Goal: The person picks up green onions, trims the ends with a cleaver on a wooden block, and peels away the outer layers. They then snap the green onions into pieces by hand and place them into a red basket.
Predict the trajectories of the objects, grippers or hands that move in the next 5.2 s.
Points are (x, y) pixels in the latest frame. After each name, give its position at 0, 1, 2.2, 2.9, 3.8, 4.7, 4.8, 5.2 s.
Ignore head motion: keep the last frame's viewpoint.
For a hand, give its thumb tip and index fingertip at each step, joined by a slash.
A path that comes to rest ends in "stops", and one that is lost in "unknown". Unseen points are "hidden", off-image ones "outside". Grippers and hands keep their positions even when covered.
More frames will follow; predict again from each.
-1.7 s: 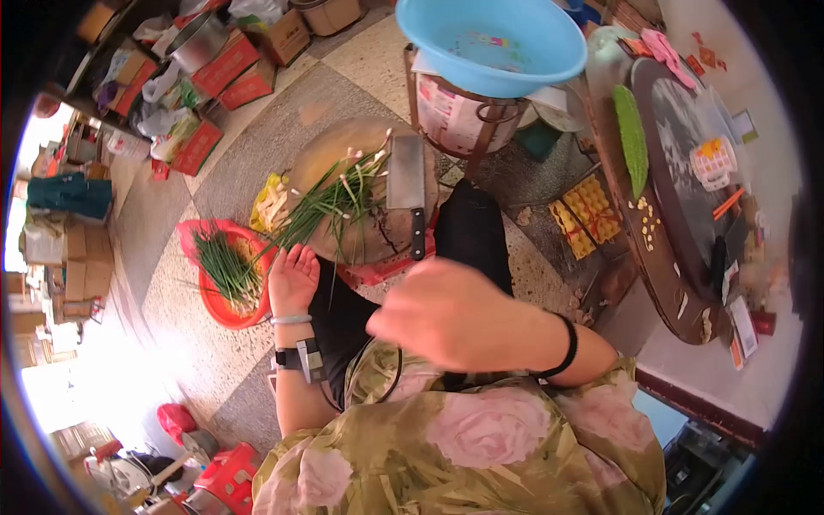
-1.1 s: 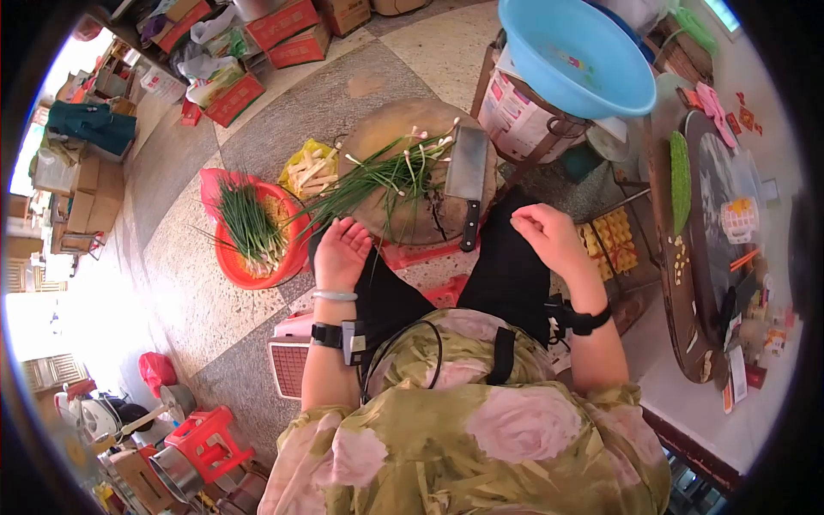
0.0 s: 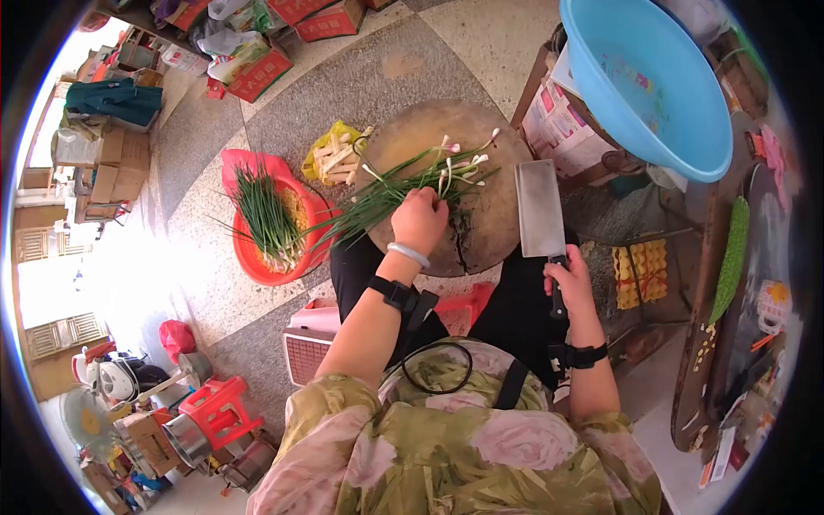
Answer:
steel cleaver with black handle: (542, 227) (543, 223) (508, 281) (513, 258) (510, 264) (508, 258) stops
small bunch of green onions: (420, 193) (436, 186) (443, 226) (446, 229) (447, 229) (444, 236) stops
left hand: (444, 205)/(432, 204) (456, 198)/(449, 193) (463, 232)/(459, 216) (464, 232)/(466, 225) (461, 228)/(460, 220) (453, 237)/(450, 231) stops
right hand: (548, 265)/(553, 256) (552, 254)/(554, 253) (527, 325)/(537, 314) (529, 301)/(538, 292) (525, 310)/(537, 300) (524, 298)/(533, 293) stops

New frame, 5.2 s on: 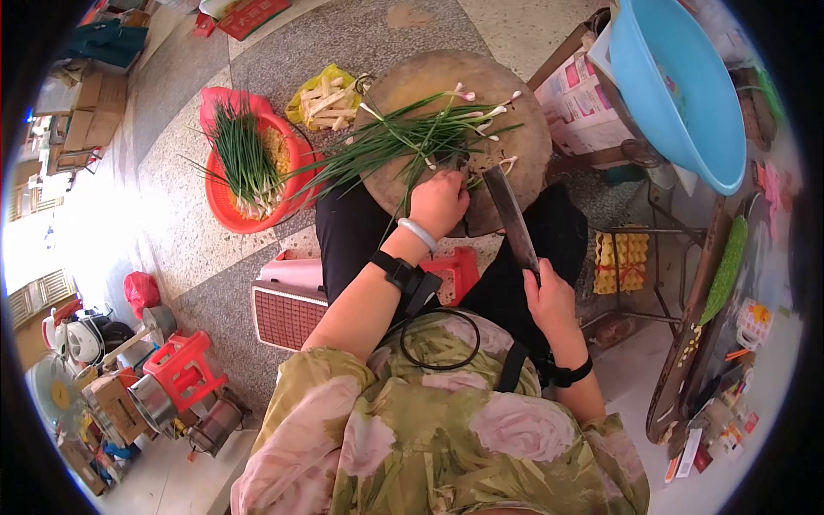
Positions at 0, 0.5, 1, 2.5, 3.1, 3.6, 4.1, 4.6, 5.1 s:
steel cleaver with black handle: (514, 225) (508, 222) (510, 210) (516, 207) stops
small bunch of green onions: (451, 193) (452, 191) (447, 185) (347, 111) (335, 105) (309, 100) (334, 95) (416, 191) (416, 151)
left hand: (462, 193)/(458, 188) (463, 193)/(457, 190) (455, 194)/(450, 191) (365, 94)/(357, 98) (359, 78)/(350, 87) (312, 72)/(305, 75) (347, 71)/(349, 68) (436, 198)/(428, 189) (437, 153)/(427, 142)
right hand: (528, 272)/(537, 266) (524, 268)/(533, 261) (522, 253)/(533, 245) (527, 243)/(533, 245) (526, 245)/(532, 247) (527, 244)/(530, 244) stops

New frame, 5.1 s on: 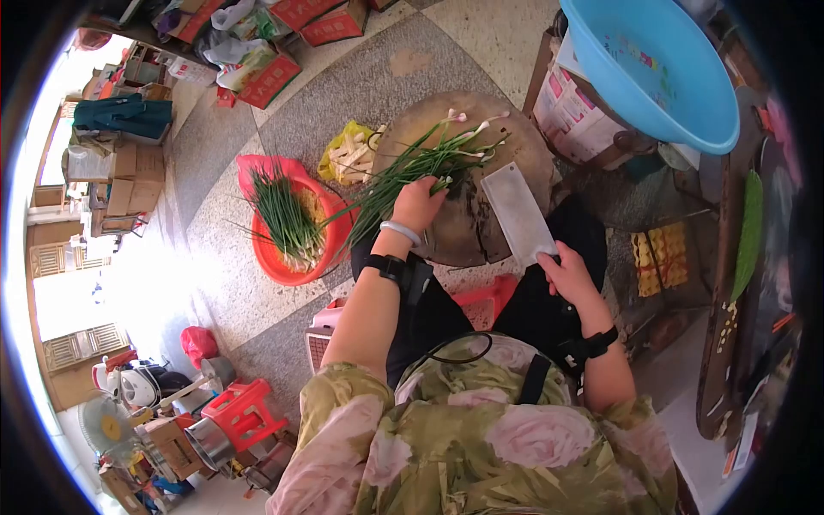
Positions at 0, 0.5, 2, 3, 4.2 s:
steel cleaver with black handle: (524, 223) (552, 224) (523, 238) (558, 195) (525, 183)
small bunch of green onions: (427, 193) (472, 210) (466, 219) (437, 214) (318, 234)
left hand: (446, 191)/(437, 183) (493, 208)/(488, 201) (478, 222)/(471, 211) (443, 209)/(452, 203) (306, 221)/(314, 218)
right hand: (540, 256)/(544, 257) (560, 262)/(558, 262) (543, 276)/(555, 270) (562, 222)/(563, 226) (430, 310)/(445, 301)

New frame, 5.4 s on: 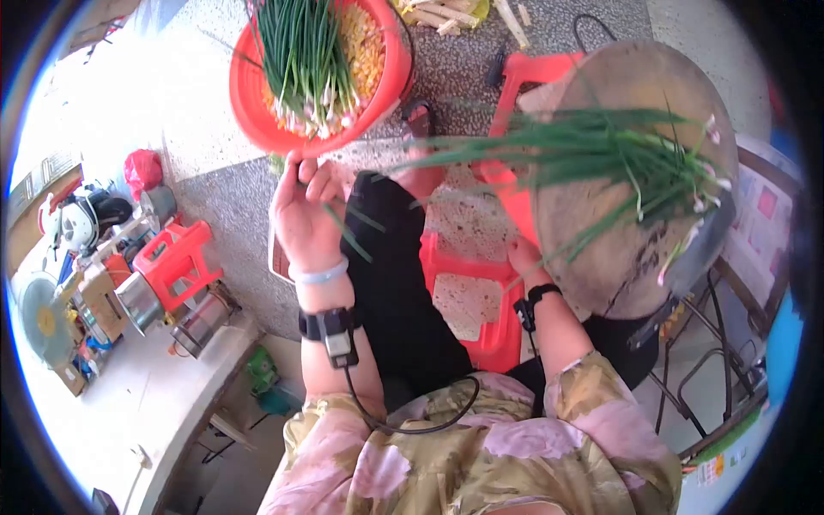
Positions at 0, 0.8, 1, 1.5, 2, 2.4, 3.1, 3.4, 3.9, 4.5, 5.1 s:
small bunch of green onions: (314, 197) (313, 182) (307, 181) (302, 183) (299, 176) (301, 172) (302, 173) (302, 173) (304, 187) (340, 189) (359, 202)
small green onion scrap: hidden hidden hidden hidden hidden hidden hidden hidden (399, 220) (377, 328) (655, 439)
left hand: (290, 161)/(297, 153) (295, 163)/(305, 156) (289, 167)/(298, 158) (283, 170)/(293, 158) (286, 166)/(297, 157) (288, 165)/(299, 153) (286, 168)/(297, 157) (286, 166)/(296, 155) (290, 167)/(297, 162) (322, 160)/(328, 161) (353, 167)/(358, 171)
right hand: (513, 245)/(512, 246) (490, 224)/(495, 207) (490, 218)/(497, 202) (485, 210)/(494, 193) (498, 210)/(500, 208) (508, 209)/(510, 205) (499, 203)/(500, 203) (475, 198)/(475, 199) (399, 207)/(406, 196) (365, 329)/(365, 268) (641, 448)/(644, 432)

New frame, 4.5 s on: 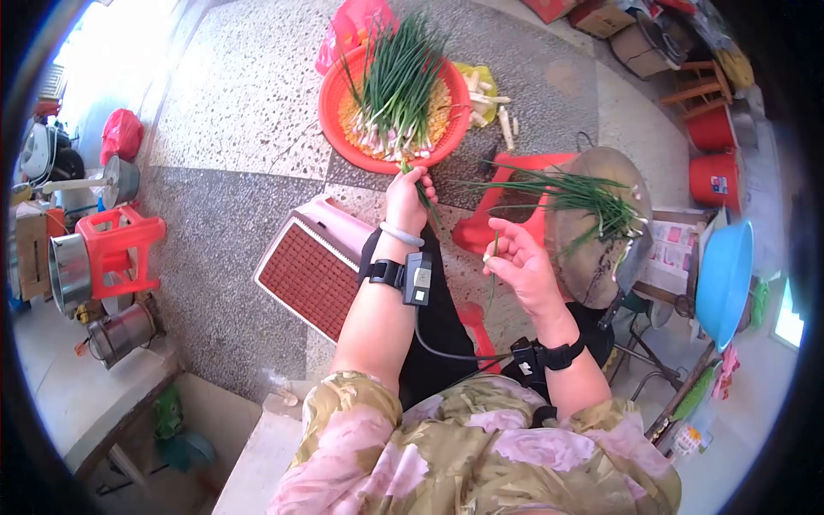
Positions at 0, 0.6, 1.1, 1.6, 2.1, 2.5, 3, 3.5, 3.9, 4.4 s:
small bunch of green onions: (421, 193) (439, 204) (443, 228) (437, 239) (550, 295) (608, 351) (585, 351) (484, 296) (428, 262) (449, 205)
small green onion scrap: (493, 264) (653, 334) (667, 444) (659, 449) hidden hidden hidden hidden hidden hidden
left hand: (416, 168)/(422, 169) (448, 177)/(450, 181) (453, 194)/(456, 202) (446, 215)/(451, 223) (564, 285)/(566, 282) (621, 340)/(625, 338) (596, 340)/(603, 337) (491, 267)/(496, 269) (426, 227)/(430, 227) (444, 184)/(452, 184)
right hand: (491, 260)/(491, 222) (648, 341)/(644, 335) (664, 449)/(665, 443) (656, 454)/(658, 452) (661, 415)/(651, 409) (628, 356)/(616, 350) (596, 352)/(594, 344) (530, 359)/(526, 355) (463, 355)/(454, 348) (464, 361)/(465, 365)

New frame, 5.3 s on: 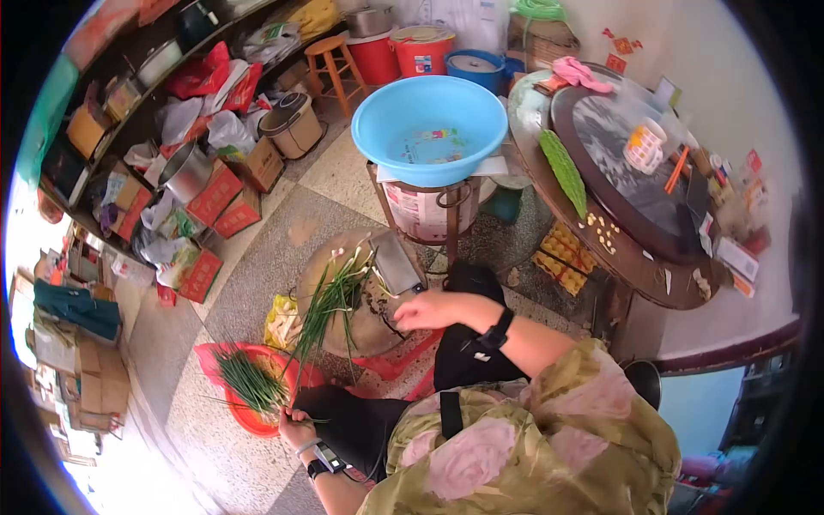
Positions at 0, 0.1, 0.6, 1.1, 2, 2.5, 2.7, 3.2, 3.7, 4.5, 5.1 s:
small bunch of green onions: (295, 417) (296, 414) (290, 394) (291, 367) (493, 238) (478, 250) (481, 252) (595, 198) (614, 188) (579, 186) hidden
left hand: (277, 409)/(281, 407) (275, 403)/(279, 403) (268, 379)/(272, 375) (268, 348)/(274, 342) (484, 253)/(484, 224) (473, 270)/(466, 223) (476, 275)/(465, 232) (420, 293)/(422, 277) (339, 329)/(341, 322) (331, 340)/(332, 336) (333, 318)/(330, 309)
right hand: (401, 328)/(399, 319) (430, 308)/(428, 297) (476, 312)/(477, 297) (476, 304)/(474, 290) (480, 240)/(465, 241) (467, 257)/(458, 254) (476, 253)/(472, 250) (588, 179)/(595, 193) (601, 165)/(611, 165) (479, 289)/(478, 274) (413, 290)/(412, 264)

